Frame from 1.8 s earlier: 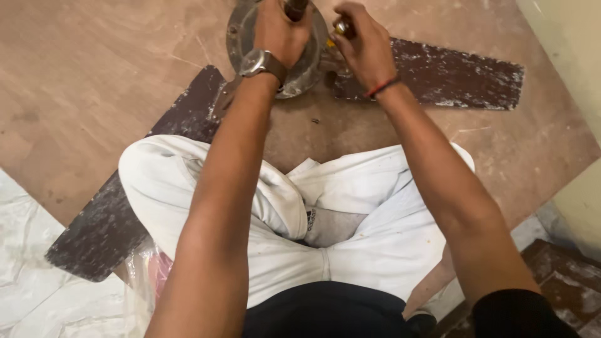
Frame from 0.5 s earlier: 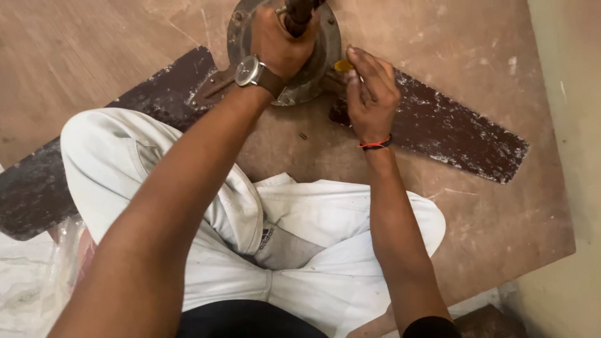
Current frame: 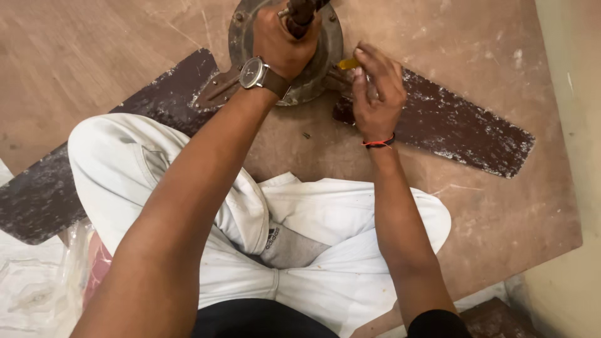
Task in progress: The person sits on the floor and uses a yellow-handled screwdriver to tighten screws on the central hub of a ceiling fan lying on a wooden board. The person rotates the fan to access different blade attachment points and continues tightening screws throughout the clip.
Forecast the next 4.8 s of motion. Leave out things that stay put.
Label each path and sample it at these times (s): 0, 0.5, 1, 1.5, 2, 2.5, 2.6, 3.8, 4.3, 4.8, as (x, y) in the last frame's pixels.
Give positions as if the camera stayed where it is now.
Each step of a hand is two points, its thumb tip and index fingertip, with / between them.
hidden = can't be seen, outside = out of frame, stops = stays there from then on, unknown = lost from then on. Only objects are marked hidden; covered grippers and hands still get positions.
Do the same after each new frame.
left hand: (320, 15)/(303, 22) (318, 12)/(301, 20) (315, 12)/(303, 24) (313, 10)/(299, 15) (312, 9)/(300, 14) (314, 9)/(299, 24) (313, 10)/(299, 24) (310, 7)/(296, 25) stops
right hand: (359, 69)/(359, 51) (357, 67)/(358, 52) (349, 73)/(352, 55) (349, 72)/(352, 52) (355, 72)/(356, 52) (350, 77)/(355, 55) (352, 74)/(355, 55) (353, 73)/(358, 54) (357, 72)/(358, 54) (359, 73)/(359, 50)

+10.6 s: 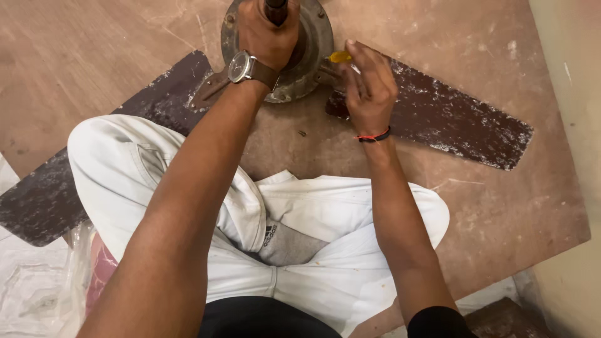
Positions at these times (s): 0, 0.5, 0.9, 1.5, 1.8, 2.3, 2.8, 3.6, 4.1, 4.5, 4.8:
yellow-handled screwdriver: (340, 57) (338, 75) (337, 87) (336, 103) (344, 89) (355, 80) (367, 70) (343, 97) (353, 98) (359, 99) (359, 98)
worn dark brown fan blade: (437, 113) (437, 113) (437, 113) (437, 113) (432, 109) (454, 114) stops
small metal screw: hidden (330, 61) (327, 59) (310, 109) (310, 109) (310, 109) (310, 109) (310, 109) (329, 85) (344, 65) (342, 66)
left hand: outside/(283, 9) outside/(286, 4) (303, 1)/(289, 24) outside/(288, 1) outside/(289, 7) outside/(286, 6) stops
right hand: (348, 64)/(353, 42) (330, 68)/(341, 51) (332, 62)/(334, 53) (325, 109)/(324, 95) (327, 97)/(345, 60) (353, 93)/(365, 68) (382, 49)/(379, 43) (333, 96)/(331, 87) (316, 112)/(319, 101) (347, 72)/(343, 63) (346, 73)/(343, 62)

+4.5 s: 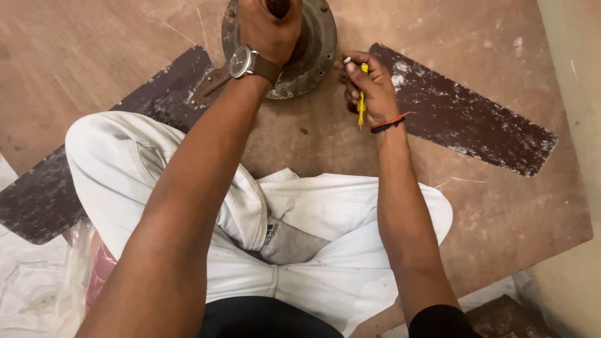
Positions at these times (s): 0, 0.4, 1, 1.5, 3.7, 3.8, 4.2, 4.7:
yellow-handled screwdriver: (362, 96) (361, 95) hidden hidden (340, 82) stops
small metal screw: (347, 61) (345, 62) (325, 74) hidden (323, 72) stops
right hand: (349, 69)/(346, 59) (348, 70)/(345, 58) (330, 76)/(326, 66) (330, 78)/(325, 70) (329, 77)/(329, 64) (328, 75)/(329, 66) (332, 77)/(330, 62) (325, 77)/(330, 61)

